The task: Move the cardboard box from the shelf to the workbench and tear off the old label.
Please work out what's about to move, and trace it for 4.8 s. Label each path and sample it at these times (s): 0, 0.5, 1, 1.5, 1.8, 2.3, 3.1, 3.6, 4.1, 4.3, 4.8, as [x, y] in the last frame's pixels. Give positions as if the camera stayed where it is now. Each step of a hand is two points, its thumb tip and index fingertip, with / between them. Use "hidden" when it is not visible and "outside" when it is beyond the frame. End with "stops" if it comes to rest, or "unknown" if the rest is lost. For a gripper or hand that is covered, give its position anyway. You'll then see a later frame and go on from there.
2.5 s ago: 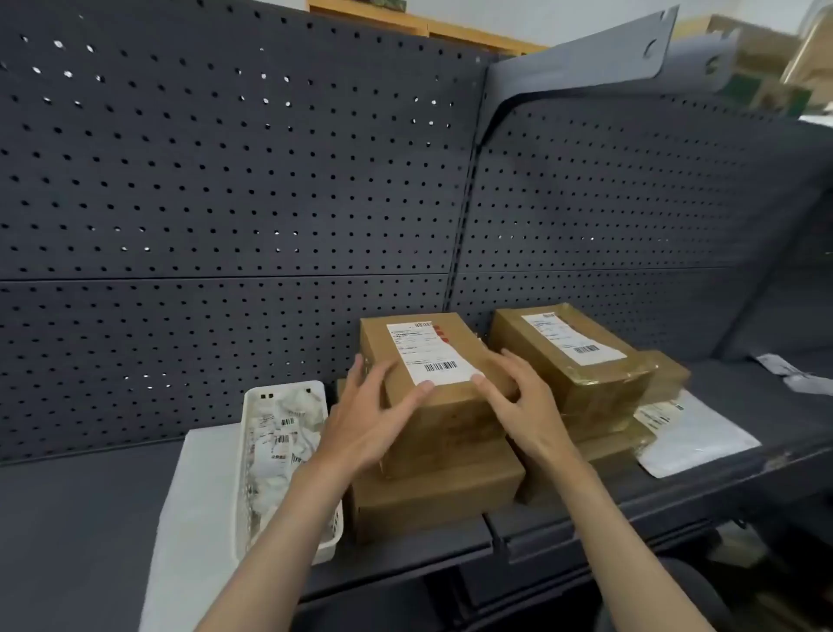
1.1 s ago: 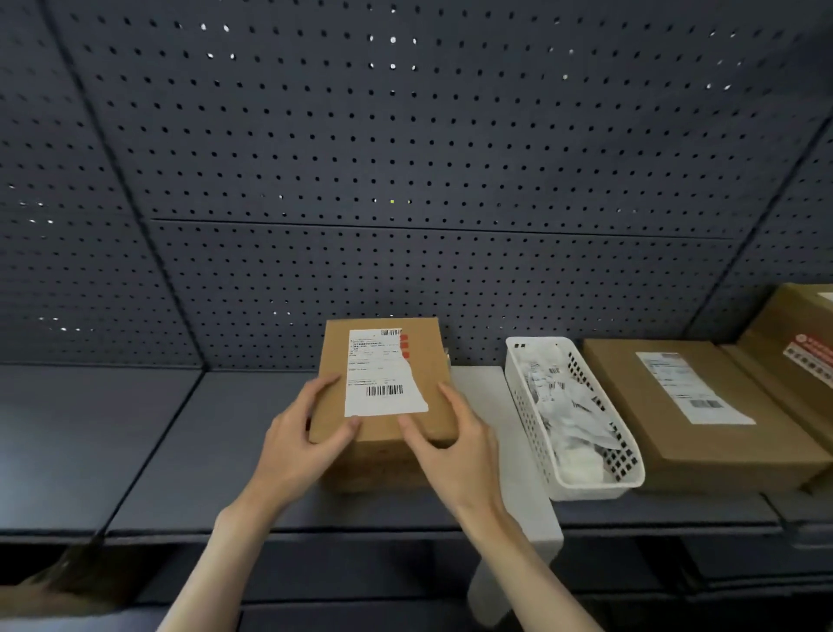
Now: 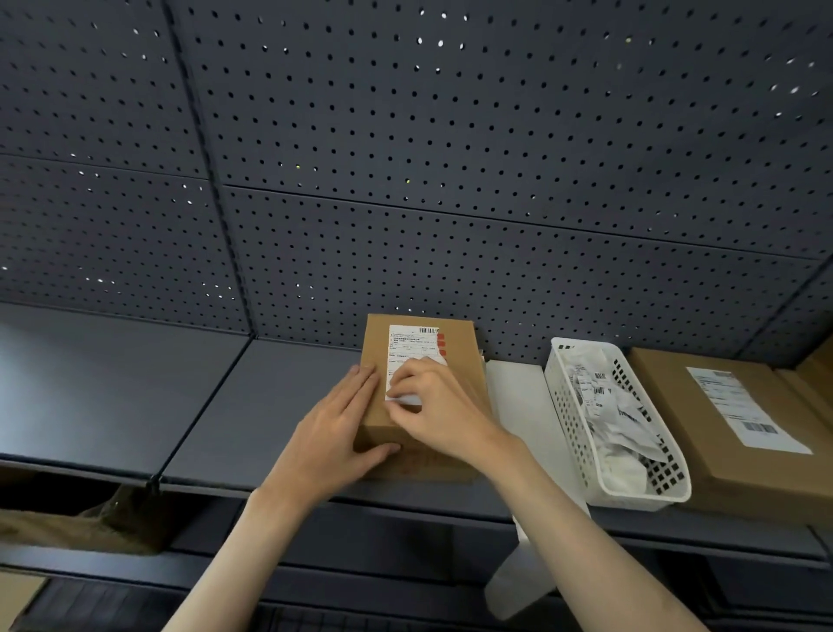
torn white shipping label: [414, 354] [414, 354] [414, 354] [414, 354] [413, 344] [411, 352] [414, 355] [427, 360] [438, 358] [444, 356] [481, 332]
left hand: [398, 444]/[374, 368] [399, 437]/[377, 369] [407, 428]/[386, 360] [413, 423]/[391, 337] [411, 424]/[390, 337] [412, 425]/[389, 338] [413, 423]/[387, 335] [414, 423]/[385, 340] stops
right hand: [388, 396]/[386, 394] [389, 388]/[387, 391] [391, 388]/[390, 392] [389, 384]/[395, 386] [393, 376]/[400, 379] [387, 389]/[395, 379] [423, 360]/[420, 370] [450, 344]/[446, 351] [471, 340]/[468, 347] [480, 338]/[476, 344] [531, 322]/[519, 319]

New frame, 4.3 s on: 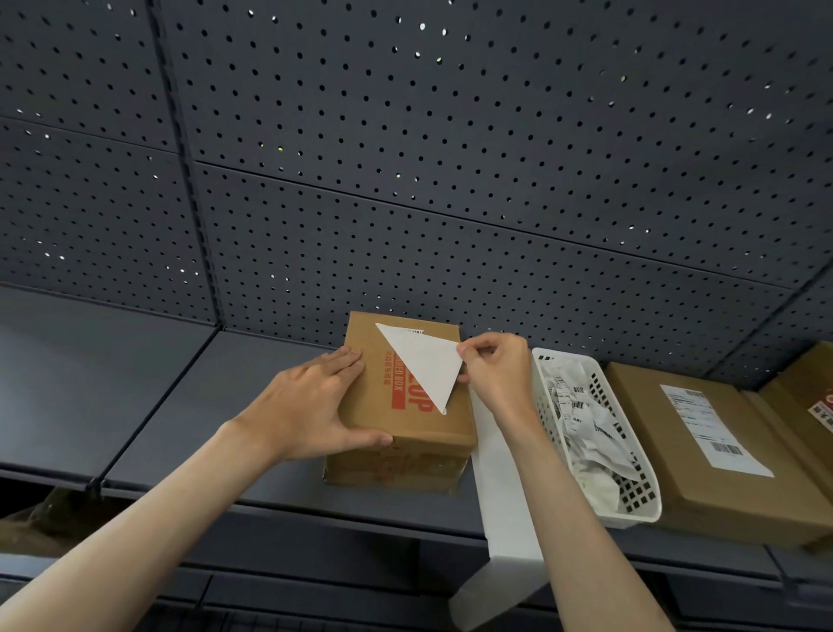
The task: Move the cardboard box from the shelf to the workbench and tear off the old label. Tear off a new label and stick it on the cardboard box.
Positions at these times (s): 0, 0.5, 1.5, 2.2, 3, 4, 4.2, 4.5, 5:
cardboard box with red MAKEUP print: [401, 396] [401, 396] [408, 399] [386, 388] stops
torn white shipping label: [426, 364] [465, 340] [592, 423] [598, 420] [605, 409] stops
long strip of labels with white backing paper: [505, 495] [505, 495] [505, 495] [505, 495] [507, 487] [525, 507] [527, 510] [528, 525] [521, 519]
left hand: [393, 436]/[365, 345] [394, 436]/[364, 347] [403, 438]/[368, 351] [377, 424]/[349, 345] [478, 417]/[466, 375] [517, 458]/[513, 449] [515, 463]/[525, 452] [547, 450]/[511, 467] [522, 454]/[527, 456]
right hand: [464, 346]/[459, 353] [517, 334]/[505, 330] [593, 430]/[597, 450] [585, 432]/[597, 417] [513, 457]/[507, 459] [526, 581]/[529, 595] [508, 599]/[525, 595] [539, 442]/[530, 434] [520, 445]/[519, 437]

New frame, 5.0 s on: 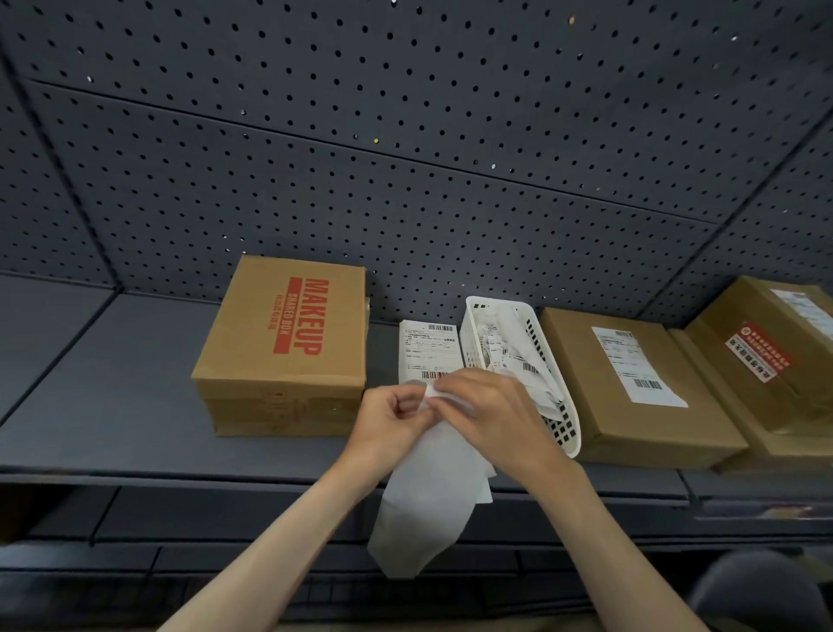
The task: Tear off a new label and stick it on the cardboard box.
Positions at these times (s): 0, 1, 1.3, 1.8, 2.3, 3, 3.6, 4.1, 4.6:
intact white shipping label: [433, 391] [425, 393] [448, 388] [473, 350] [483, 278] [392, 267] [300, 287] [297, 283] [299, 301]
long strip of labels with white backing paper: [437, 466] [431, 465] [437, 458] [439, 453] [439, 447] [393, 441] stops
left hand: [440, 403]/[446, 404] [439, 402]/[440, 410] [429, 417]/[437, 417] [410, 470]/[408, 469] [394, 492]/[376, 499] [335, 294]/[354, 316] [275, 278]/[283, 286] [260, 273]/[275, 285] [251, 274]/[251, 302]
right hand: [436, 394]/[438, 386] [439, 389]/[439, 399] [457, 369]/[455, 376] [489, 293]/[490, 307] [522, 208]/[521, 222] [425, 209]/[425, 224] [295, 309]/[315, 313] [339, 292]/[333, 294] [339, 298]/[340, 316]

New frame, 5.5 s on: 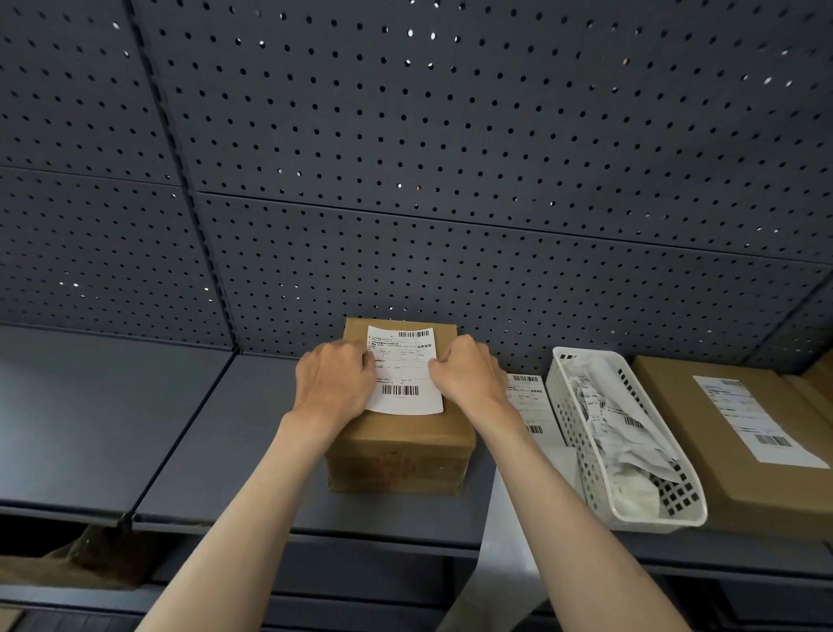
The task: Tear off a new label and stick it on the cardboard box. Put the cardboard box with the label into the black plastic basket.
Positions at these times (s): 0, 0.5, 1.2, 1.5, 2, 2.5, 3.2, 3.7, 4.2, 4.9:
cardboard box with red MAKEUP print: [401, 404] [401, 404] [401, 404] [401, 404] [401, 404] [401, 404] [401, 404] [401, 404] [398, 404] [334, 384]
intact white shipping label: [402, 370] [402, 371] [401, 373] [400, 373] [400, 371] [399, 370] [399, 373] [400, 374] [400, 373] [334, 355]
left hand: [363, 345]/[357, 368] [366, 345]/[360, 368] [388, 346]/[394, 335] [388, 345]/[393, 322] [387, 361]/[395, 336] [389, 388]/[395, 358] [392, 434]/[391, 392] [385, 403]/[370, 380] [361, 370]/[365, 382] [272, 361]/[298, 369]
right hand: [442, 365]/[447, 370] [442, 368]/[446, 372] [413, 348]/[410, 333] [413, 346]/[406, 328] [416, 358]/[408, 338] [410, 390]/[408, 366] [404, 449]/[409, 401] [420, 417]/[436, 401] [442, 373]/[437, 381] [394, 351]/[373, 356]

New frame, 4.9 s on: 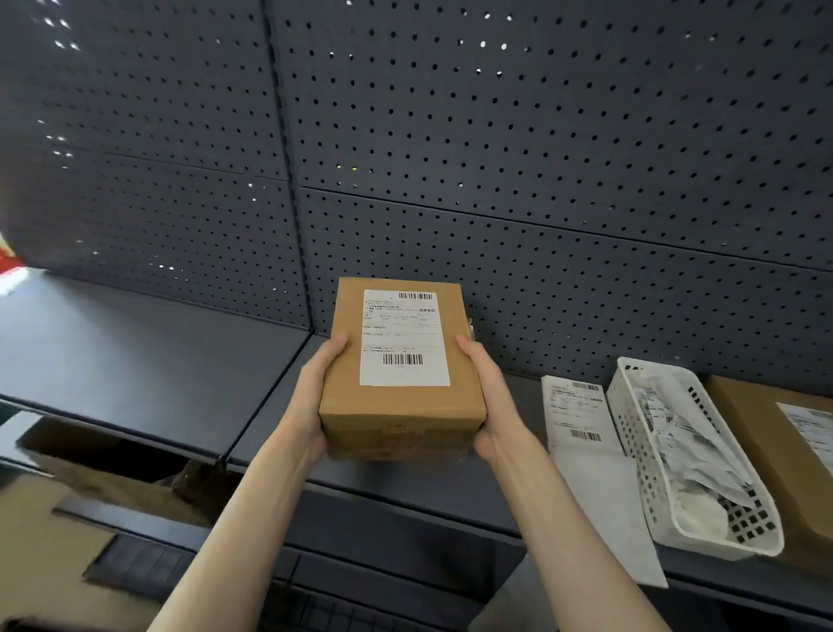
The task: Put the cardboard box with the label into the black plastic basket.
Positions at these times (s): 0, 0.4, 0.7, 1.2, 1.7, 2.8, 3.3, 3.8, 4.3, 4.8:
cardboard box with red MAKEUP print: [401, 365] [233, 415] [69, 526] outside outside outside outside outside outside outside
intact white shipping label: [404, 337] [220, 386] [36, 500] outside outside outside outside outside outside outside
left hand: [351, 337]/[371, 347] [137, 411]/[180, 409] outside outside outside outside outside outside outside outside
right hand: [458, 339]/[437, 344] [291, 365]/[271, 378] [133, 443]/[121, 467] outside outside outside outside outside outside outside

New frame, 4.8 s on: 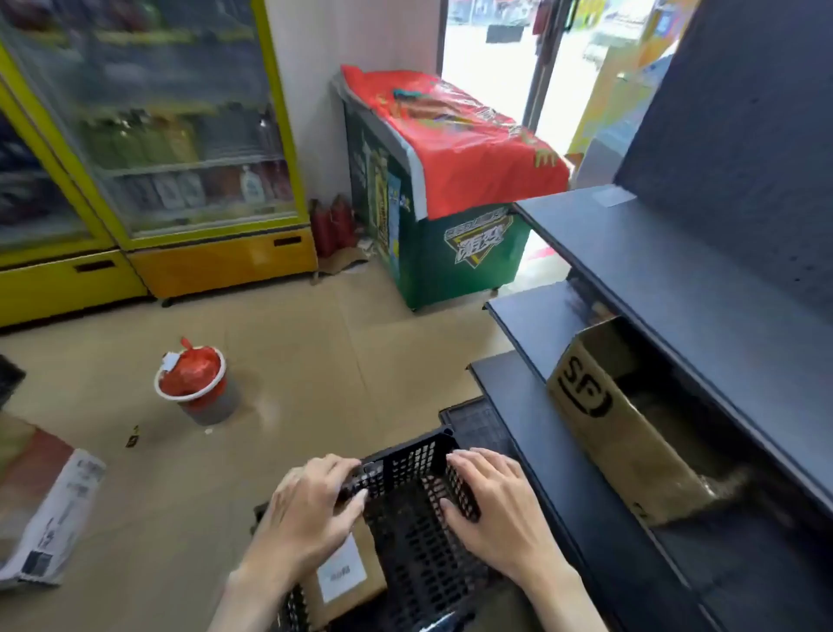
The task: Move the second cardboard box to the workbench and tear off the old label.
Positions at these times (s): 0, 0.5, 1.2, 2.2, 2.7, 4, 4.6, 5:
left hand: [368, 493]/[364, 467] outside unknown
right hand: [443, 506]/[445, 465] outside unknown

